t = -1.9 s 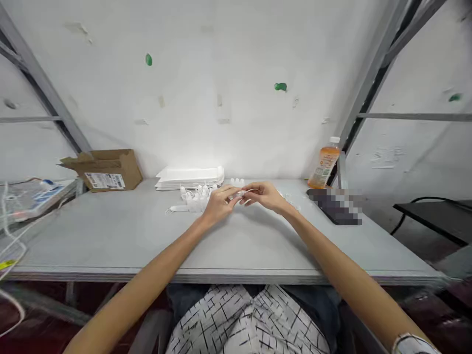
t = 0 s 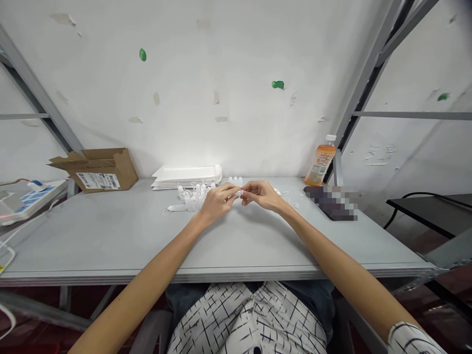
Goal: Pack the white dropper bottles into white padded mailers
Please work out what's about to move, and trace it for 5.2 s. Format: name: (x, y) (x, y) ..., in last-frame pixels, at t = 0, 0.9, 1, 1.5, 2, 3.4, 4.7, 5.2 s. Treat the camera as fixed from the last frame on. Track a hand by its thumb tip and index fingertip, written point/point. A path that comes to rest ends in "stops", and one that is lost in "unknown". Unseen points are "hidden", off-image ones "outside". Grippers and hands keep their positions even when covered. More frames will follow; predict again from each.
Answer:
left hand: (238, 194)/(243, 191) (241, 189)/(239, 195) (240, 189)/(239, 196) (240, 187)/(238, 197) (241, 191)/(238, 200) (242, 194)/(240, 204) (242, 197)/(240, 204) (240, 186)/(236, 200)
right hand: (239, 193)/(239, 195) (241, 193)/(242, 202) (241, 194)/(243, 203) (240, 195)/(243, 204) (239, 195)/(242, 204) (242, 199)/(242, 205) (241, 202)/(241, 208) (242, 193)/(245, 202)

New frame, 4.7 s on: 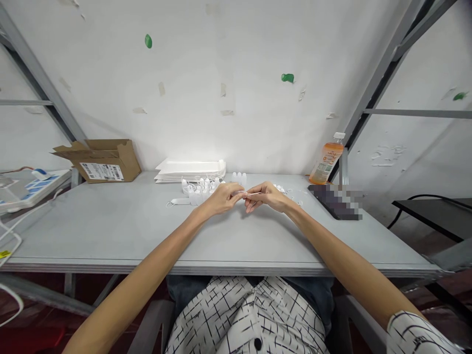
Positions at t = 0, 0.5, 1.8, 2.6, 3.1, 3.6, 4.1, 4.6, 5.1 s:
small white dropper bottle with thin cord: (237, 196) (238, 189) (236, 189) (239, 191) (239, 190) (249, 199) (246, 200) stops
small white bottle cap: hidden hidden hidden hidden hidden hidden (278, 189) (273, 189) (258, 196)
left hand: (247, 192)/(244, 200) (245, 181)/(240, 196) (241, 182)/(230, 193) (242, 185)/(241, 192) (246, 188)/(249, 185) (258, 197)/(255, 195) (251, 191)/(245, 197) (247, 192)/(242, 198) (249, 192)/(242, 196)
right hand: (246, 198)/(245, 203) (247, 188)/(250, 198) (241, 195)/(245, 202) (245, 194)/(249, 193) (253, 181)/(252, 181) (257, 177)/(255, 176) (285, 181)/(283, 183) (273, 190)/(272, 190) (260, 199)/(259, 200)

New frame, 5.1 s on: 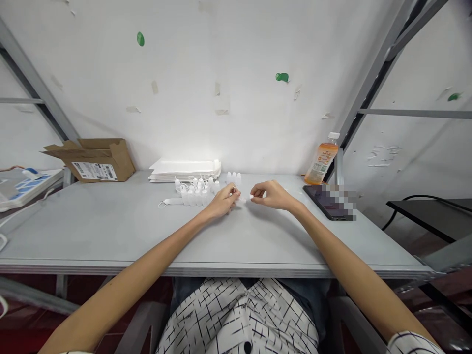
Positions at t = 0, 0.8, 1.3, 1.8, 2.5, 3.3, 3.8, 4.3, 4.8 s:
small white dropper bottle with thin cord: (237, 199) (236, 200) (233, 199) (233, 196) (233, 197) (227, 191) stops
small white bottle cap: (251, 197) (244, 196) (240, 194) (241, 192) (240, 192) (248, 182) stops
left hand: (243, 192)/(235, 196) (240, 185)/(232, 190) (236, 181)/(230, 187) (240, 181)/(234, 187) (237, 181)/(234, 187) (236, 181)/(237, 193) (237, 185)/(244, 182) (240, 188)/(249, 185) (240, 183)/(245, 182)
right hand: (253, 200)/(252, 200) (242, 197)/(242, 201) (237, 197)/(238, 195) (240, 188)/(242, 200) (238, 192)/(239, 196) (245, 183)/(246, 182) (248, 180)/(248, 188) (249, 177)/(260, 194) (248, 180)/(250, 189)

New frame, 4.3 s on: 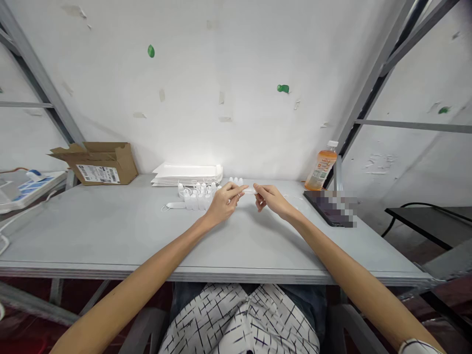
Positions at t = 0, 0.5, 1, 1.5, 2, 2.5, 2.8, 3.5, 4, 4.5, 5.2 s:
small white bottle cap: (253, 190) (253, 187) (254, 189) (252, 187) (253, 189) (253, 190) (251, 190) (252, 189) (244, 196) (252, 189) (246, 192)
right hand: (252, 182)/(262, 199) (251, 185)/(253, 194) (252, 187)/(260, 201) (253, 182)/(256, 196) (254, 186)/(255, 197) (252, 185)/(259, 200) (251, 185)/(256, 200) (255, 187)/(256, 190) (243, 197)/(245, 199) (261, 180)/(260, 180) (257, 183)/(256, 184)

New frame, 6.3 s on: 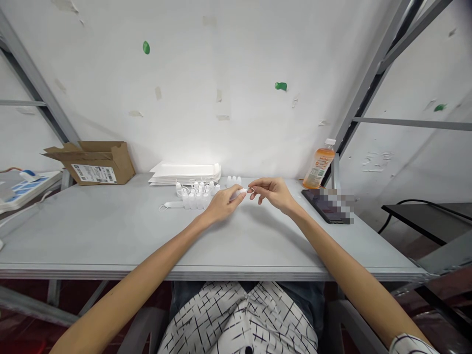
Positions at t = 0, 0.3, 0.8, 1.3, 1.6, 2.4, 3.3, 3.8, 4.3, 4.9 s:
small white dropper bottle with thin cord: (238, 195) (239, 196) (239, 199) (239, 194) (239, 195) (224, 197) (214, 195) hidden hidden hidden
small white bottle cap: (244, 191) (244, 192) (244, 197) (244, 191) (244, 192) (226, 188) (215, 187) hidden hidden hidden
left hand: (245, 193)/(246, 196) (245, 195)/(245, 197) (246, 199)/(245, 201) (245, 195)/(244, 192) (245, 196)/(243, 192) (210, 163)/(205, 179) (203, 162)/(202, 178) (222, 174)/(217, 189) (242, 197)/(235, 208) (242, 200)/(243, 201)
right hand: (251, 188)/(248, 188) (250, 190)/(247, 192) (247, 196)/(245, 198) (250, 190)/(248, 188) (249, 189)/(248, 190) (230, 185)/(231, 189) (220, 183)/(218, 186) (256, 177)/(254, 169) (243, 188)/(237, 177) (250, 183)/(246, 184)

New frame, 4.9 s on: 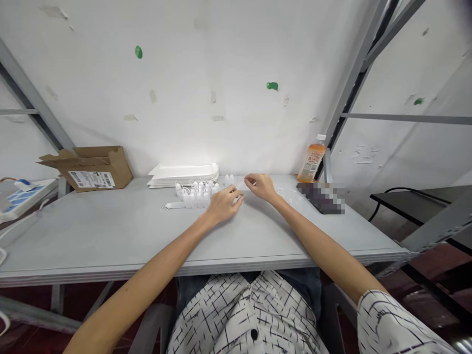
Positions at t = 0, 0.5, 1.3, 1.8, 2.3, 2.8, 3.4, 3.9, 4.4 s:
left hand: (241, 197)/(242, 198) (235, 195)/(237, 189) (239, 196)/(240, 190) (241, 195)/(241, 190) (240, 195)/(241, 189) (241, 194)/(242, 180) (243, 194)/(243, 179) (246, 192)/(242, 183) (246, 193)/(239, 186)
right hand: (248, 181)/(244, 182) (261, 171)/(260, 174) (269, 171)/(270, 172) (242, 188)/(243, 190) (242, 187)/(243, 190) (242, 188)/(244, 190) (243, 188)/(243, 187) stops

